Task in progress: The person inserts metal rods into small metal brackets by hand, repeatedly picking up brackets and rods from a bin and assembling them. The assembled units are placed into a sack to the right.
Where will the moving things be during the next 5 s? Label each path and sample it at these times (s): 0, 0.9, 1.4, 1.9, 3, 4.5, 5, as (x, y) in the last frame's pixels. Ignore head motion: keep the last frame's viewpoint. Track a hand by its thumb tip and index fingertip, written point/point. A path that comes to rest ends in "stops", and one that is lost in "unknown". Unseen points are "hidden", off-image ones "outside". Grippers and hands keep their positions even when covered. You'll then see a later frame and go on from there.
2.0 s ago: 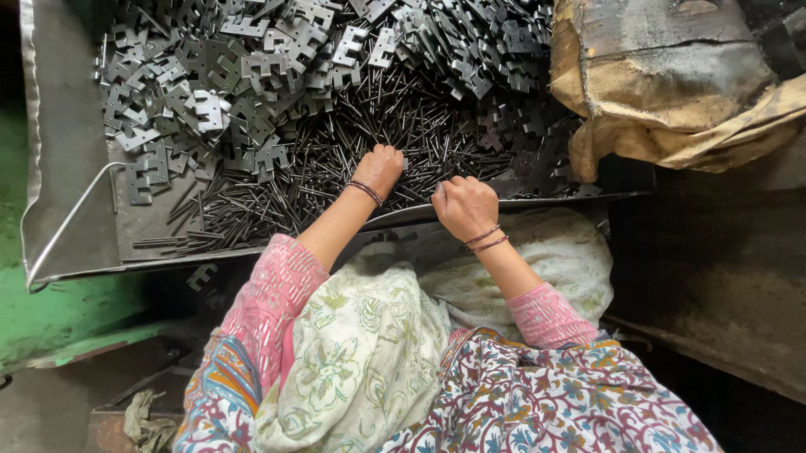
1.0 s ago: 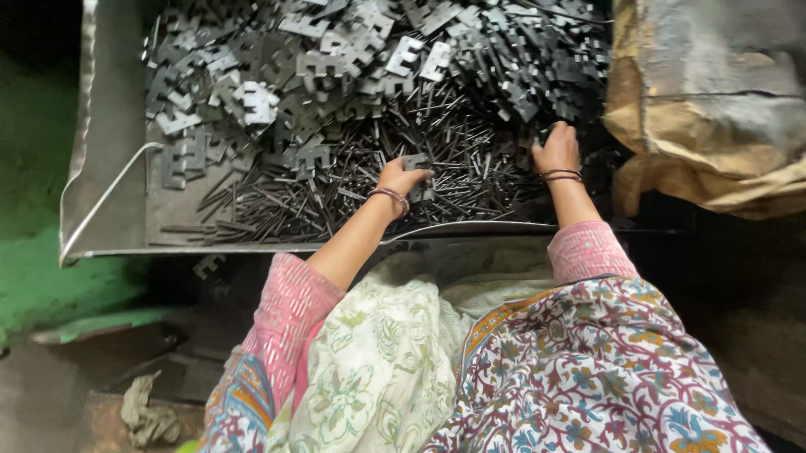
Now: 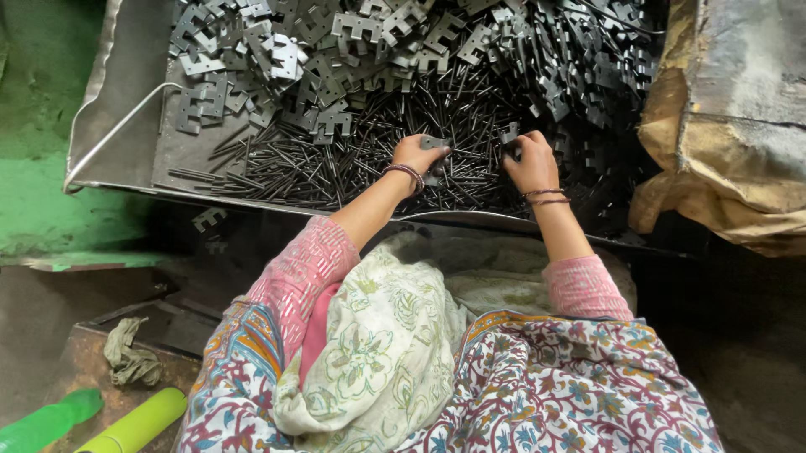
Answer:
notched metal bracket: (433, 156) (441, 165) (433, 163) (432, 158) (435, 156) (497, 135) hidden
notched metal bracket: (510, 138) (511, 139) (510, 135) (498, 135) (438, 153) (502, 138) hidden
left hand: (448, 150)/(443, 149) (448, 158)/(450, 155) (446, 153)/(443, 152) (445, 154)/(442, 149) (431, 127)/(443, 153) (444, 131)/(458, 136) (451, 148)/(454, 148)
right hand: (506, 156)/(510, 141) (470, 150)/(464, 136) (505, 148)/(523, 133) (496, 149)/(507, 125) (449, 175)/(431, 157) (498, 154)/(502, 118) unknown

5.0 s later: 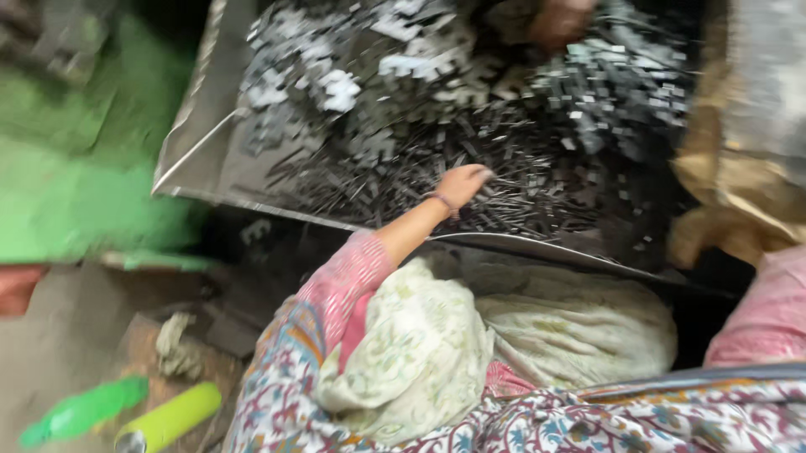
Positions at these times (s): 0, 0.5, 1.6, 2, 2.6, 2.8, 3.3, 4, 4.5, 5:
notched metal bracket: hidden hidden (399, 153) (464, 171) (471, 180) (473, 182) (468, 179) (462, 182) (467, 181) (467, 173)
notched metal bracket: hidden hidden hidden hidden hidden hidden (579, 146) (467, 181) (473, 179) (470, 174)
thin metal rod: hidden hidden (471, 162) (475, 159) (490, 164) hidden hidden hidden hidden hidden
left hand: (486, 174)/(490, 174) (402, 160)/(404, 152) (387, 157)/(392, 145) (466, 178)/(465, 171) (471, 190)/(475, 177) (470, 189)/(475, 175) (468, 184)/(471, 174) (462, 164)/(470, 172) (461, 166)/(469, 169) (470, 183)/(476, 178)

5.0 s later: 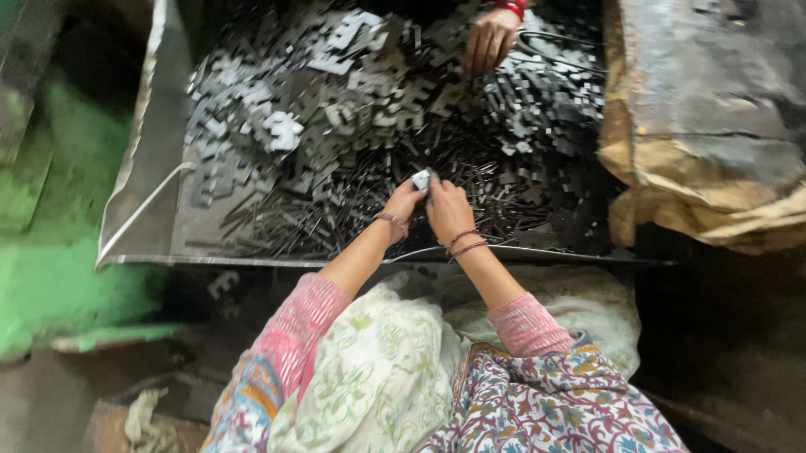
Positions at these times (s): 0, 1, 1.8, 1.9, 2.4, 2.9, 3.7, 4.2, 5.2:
notched metal bracket: hidden hidden hidden (265, 160) (417, 150) (425, 170) (421, 175) (423, 174) (414, 173)
notched metal bracket: hidden hidden hidden hidden hidden hidden (521, 116) (444, 157) (455, 169)
left hand: (426, 190)/(431, 183) (404, 182)/(405, 176) (267, 165)/(271, 162) (267, 161)/(272, 159) (404, 158)/(403, 140) (428, 186)/(428, 167) (426, 186)/(425, 167) (420, 176)/(424, 162) (417, 171)/(417, 162)
right hand: (431, 202)/(432, 171) (596, 106)/(587, 88) (434, 198)/(429, 182) (435, 194)/(426, 180) (437, 195)/(432, 191) (446, 179)/(447, 168) (520, 117)/(528, 113) (472, 157)/(469, 148) (466, 180)/(469, 175)

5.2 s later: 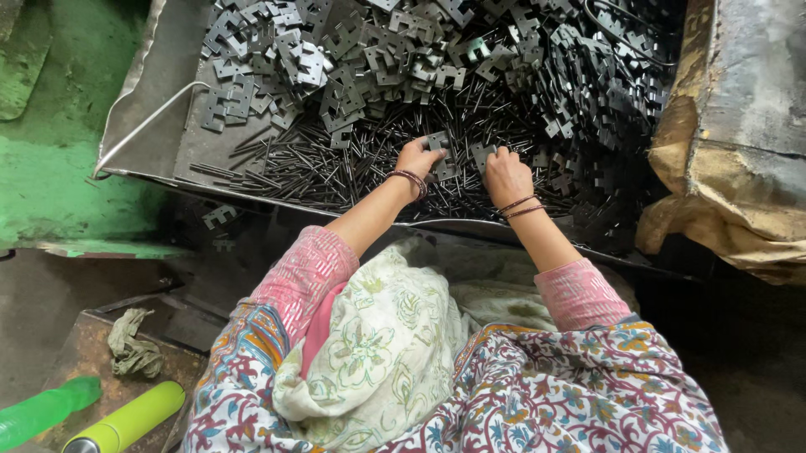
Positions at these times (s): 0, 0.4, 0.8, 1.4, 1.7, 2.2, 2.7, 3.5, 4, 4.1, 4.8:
notched metal bracket: (482, 156) (493, 152) (450, 151) (456, 150) (453, 145) hidden hidden hidden hidden hidden hidden
notched metal bracket: hidden hidden hidden hidden hidden hidden hidden hidden (348, 100) (344, 110) (443, 141)
left hand: (443, 151)/(445, 141) (440, 138)/(446, 140) (433, 126)/(446, 139) (444, 142)/(451, 141) (448, 144)/(455, 144) (453, 142)/(463, 149) (428, 143)/(430, 139) (331, 114)/(307, 101) (336, 125)/(330, 118) (335, 119)/(332, 111) (444, 147)/(450, 134)
right hand: (492, 171)/(495, 165) (500, 157)/(500, 150) (462, 158)/(461, 149) (464, 154)/(469, 130) (456, 165)/(463, 131) (734, 95)/(741, 82) (696, 84)/(696, 69) (490, 150)/(492, 137) (489, 154)/(491, 141) (487, 155)/(491, 142) (463, 162)/(462, 144)

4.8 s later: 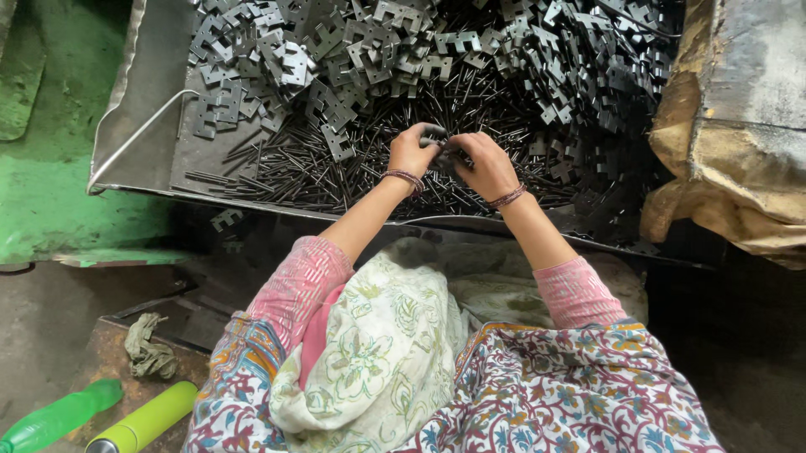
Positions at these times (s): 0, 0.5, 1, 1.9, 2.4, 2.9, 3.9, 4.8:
notched metal bracket: (435, 138) (443, 152) (447, 154) (433, 149) (433, 147) (434, 147) (435, 142) hidden
notched metal bracket: hidden hidden hidden (471, 165) (464, 167) (480, 171) (442, 144) hidden
left hand: (436, 144)/(441, 131) (437, 139)/(440, 131) (444, 152)/(448, 149) (430, 143)/(431, 133) (428, 139)/(429, 128) (427, 140)/(432, 131) (431, 142)/(437, 131) (438, 143)/(448, 143)
right hand: (455, 160)/(452, 142) (465, 161)/(464, 142) (461, 159)/(463, 138) (490, 161)/(493, 149) (486, 174)/(471, 159) (487, 177)/(490, 165) (442, 164)/(453, 131) (773, 70)/(785, 63)

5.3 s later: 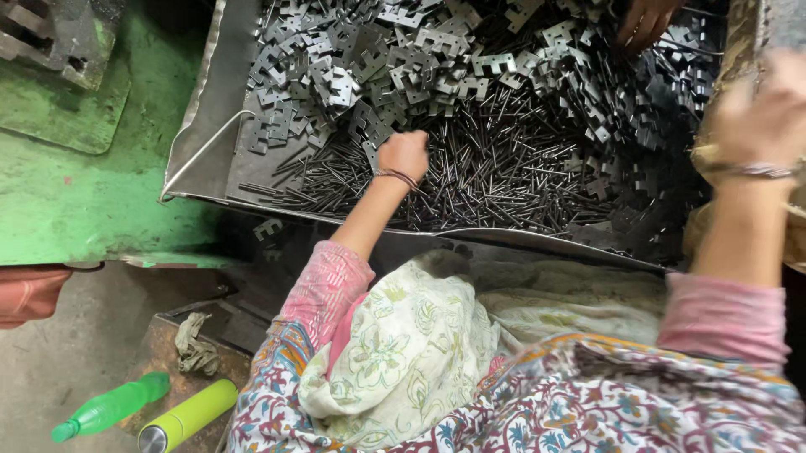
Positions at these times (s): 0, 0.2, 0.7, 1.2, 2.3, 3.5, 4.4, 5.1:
notched metal bracket: hidden (353, 117) (364, 121) (417, 153) (470, 175) (466, 172) (469, 163) (473, 163)
notched metal bracket: hidden hidden hidden hidden hidden (518, 181) (477, 164) (478, 166)
thin metal rod: hidden hidden hidden hidden hidden (549, 171) (481, 154) hidden
left hand: (422, 146)/(424, 141) (382, 139)/(373, 131) (377, 151)/(361, 130) (407, 138)/(409, 132) (473, 174)/(473, 164) (468, 172)/(469, 160) (463, 161)/(470, 150) (470, 169)/(479, 155)

